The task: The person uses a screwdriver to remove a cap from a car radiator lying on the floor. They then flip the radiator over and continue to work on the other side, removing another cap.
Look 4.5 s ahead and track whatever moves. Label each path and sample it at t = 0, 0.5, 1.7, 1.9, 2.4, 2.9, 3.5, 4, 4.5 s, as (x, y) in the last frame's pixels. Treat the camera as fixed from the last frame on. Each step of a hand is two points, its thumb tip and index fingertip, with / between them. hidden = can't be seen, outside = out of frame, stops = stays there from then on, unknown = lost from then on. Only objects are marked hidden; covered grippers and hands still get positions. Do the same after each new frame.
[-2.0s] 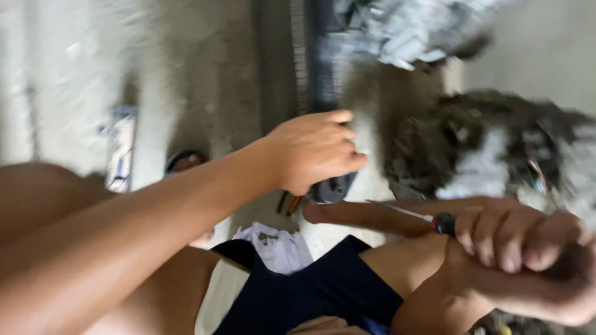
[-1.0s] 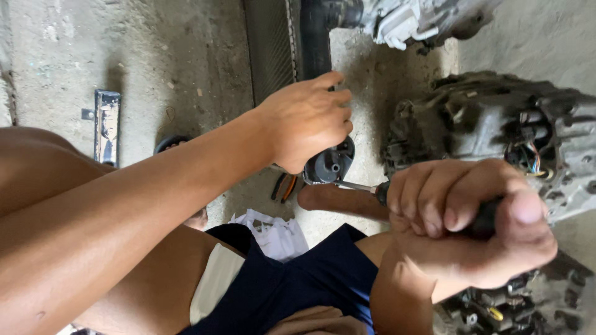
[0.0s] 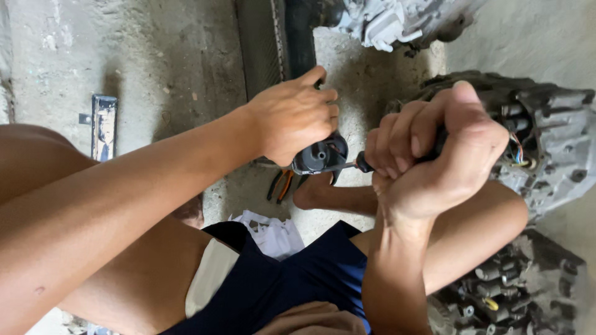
red and black screwdriver: (369, 161) (355, 173) (349, 176) (349, 169) (352, 179) (354, 222) (351, 214) (370, 197) (384, 183)
left hand: (288, 141)/(306, 129) (290, 144)/(306, 132) (281, 145)/(302, 131) (281, 150)/(300, 134) (278, 162)/(300, 144) (293, 159)/(309, 144) (293, 162)/(316, 144) (296, 138)/(314, 123) (300, 131)/(315, 123)
right hand: (478, 108)/(424, 156) (468, 142)/(411, 176) (438, 148)/(393, 183) (439, 131)/(397, 166) (444, 150)/(405, 181) (448, 278)/(403, 276) (458, 258)/(403, 245) (406, 155)/(372, 167) (491, 223)/(443, 223)

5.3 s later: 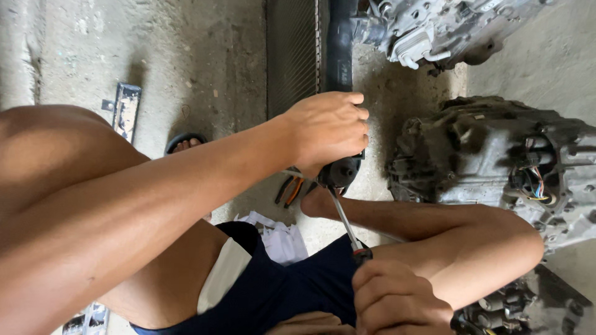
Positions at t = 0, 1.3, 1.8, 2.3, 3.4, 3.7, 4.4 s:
red and black screwdriver: (363, 258) (340, 272) (312, 289) (319, 295) (392, 274) (392, 276) (382, 262)
left hand: (317, 170)/(331, 149) (321, 171)/(335, 153) (308, 178)/(336, 157) (306, 181)/(324, 174) (296, 182)/(318, 176) (284, 190)/(311, 177) (283, 199)/(310, 183)
right hand: outside/(385, 329) outside/(338, 327) outside outside outside outside outside/(495, 297)

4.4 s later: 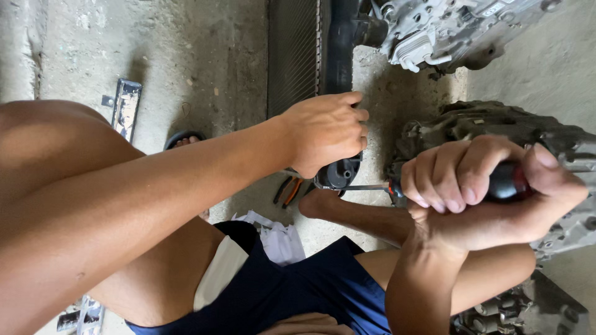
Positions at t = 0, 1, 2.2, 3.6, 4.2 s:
red and black screwdriver: (399, 188) (398, 178) (392, 240) (390, 196) (392, 216)
left hand: (314, 157)/(336, 145) (307, 156)/(334, 143) (305, 152)/(323, 142) (318, 151)/(336, 143) (325, 153)/(338, 147)
right hand: (544, 162)/(477, 202) (549, 113)/(472, 168) (520, 320)/(458, 314) (555, 239)/(456, 242) (529, 272)/(456, 278)

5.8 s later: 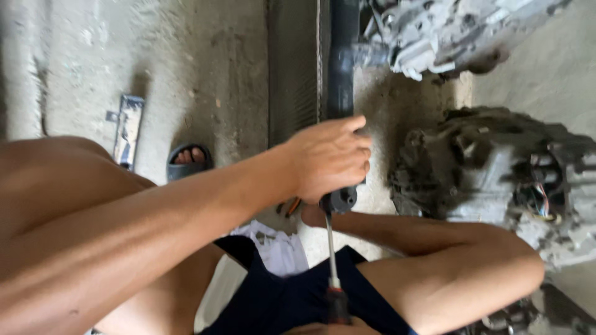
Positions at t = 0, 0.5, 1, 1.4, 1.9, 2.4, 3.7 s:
red and black screwdriver: (337, 303) (358, 268) (374, 236) (394, 230) (371, 287) (373, 262) (397, 267)
left hand: (320, 184)/(337, 173) (330, 183)/(345, 173) (331, 177)/(338, 173) (330, 174)/(340, 169) (330, 175)/(337, 168) (325, 181)/(336, 170) (332, 178)/(346, 171)
right hand: outside outside (407, 284)/(442, 288) (497, 244)/(480, 272) outside (415, 323)/(426, 328) outside

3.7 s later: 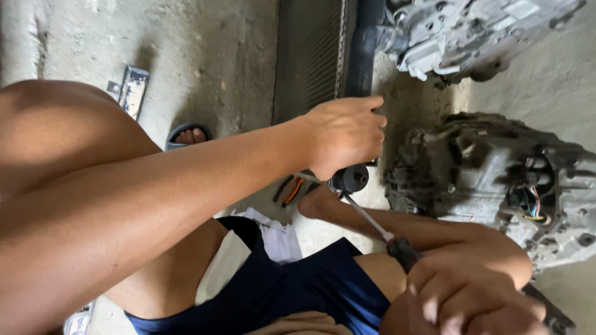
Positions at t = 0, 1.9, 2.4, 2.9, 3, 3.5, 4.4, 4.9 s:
red and black screwdriver: (401, 250) hidden (392, 262) (384, 276) (390, 273) (399, 238) (409, 270) (394, 256)
left hand: (332, 161)/(348, 155) (332, 216)/(355, 180) (339, 216)/(359, 180) (329, 202)/(365, 175) (327, 198)/(359, 176) (338, 208)/(356, 178) (318, 185)/(365, 170) (358, 235)/(385, 205)

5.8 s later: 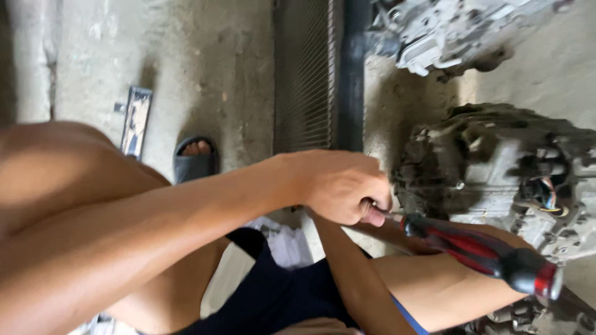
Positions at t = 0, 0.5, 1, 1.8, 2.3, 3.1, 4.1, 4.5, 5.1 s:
red and black screwdriver: (434, 234) (430, 247) (422, 253) (421, 246) (418, 248) (409, 239) (406, 237) (406, 236) (417, 230)
orange-handled pliers: hidden hidden (488, 244) hidden hidden (535, 306) outside outside (394, 167)
left hand: (380, 226)/(372, 218) (376, 231)/(361, 224) (374, 230)/(361, 222) (365, 219)/(358, 213) (362, 217)/(360, 213) (361, 210)/(362, 213) (357, 209)/(352, 216) (359, 210)/(356, 214) (364, 208)/(359, 213)
right hand: (305, 166)/(301, 158) (317, 173)/(322, 152) (458, 283)/(502, 235) outside outside/(504, 301) outside/(545, 323) outside outside (389, 185)/(373, 178)

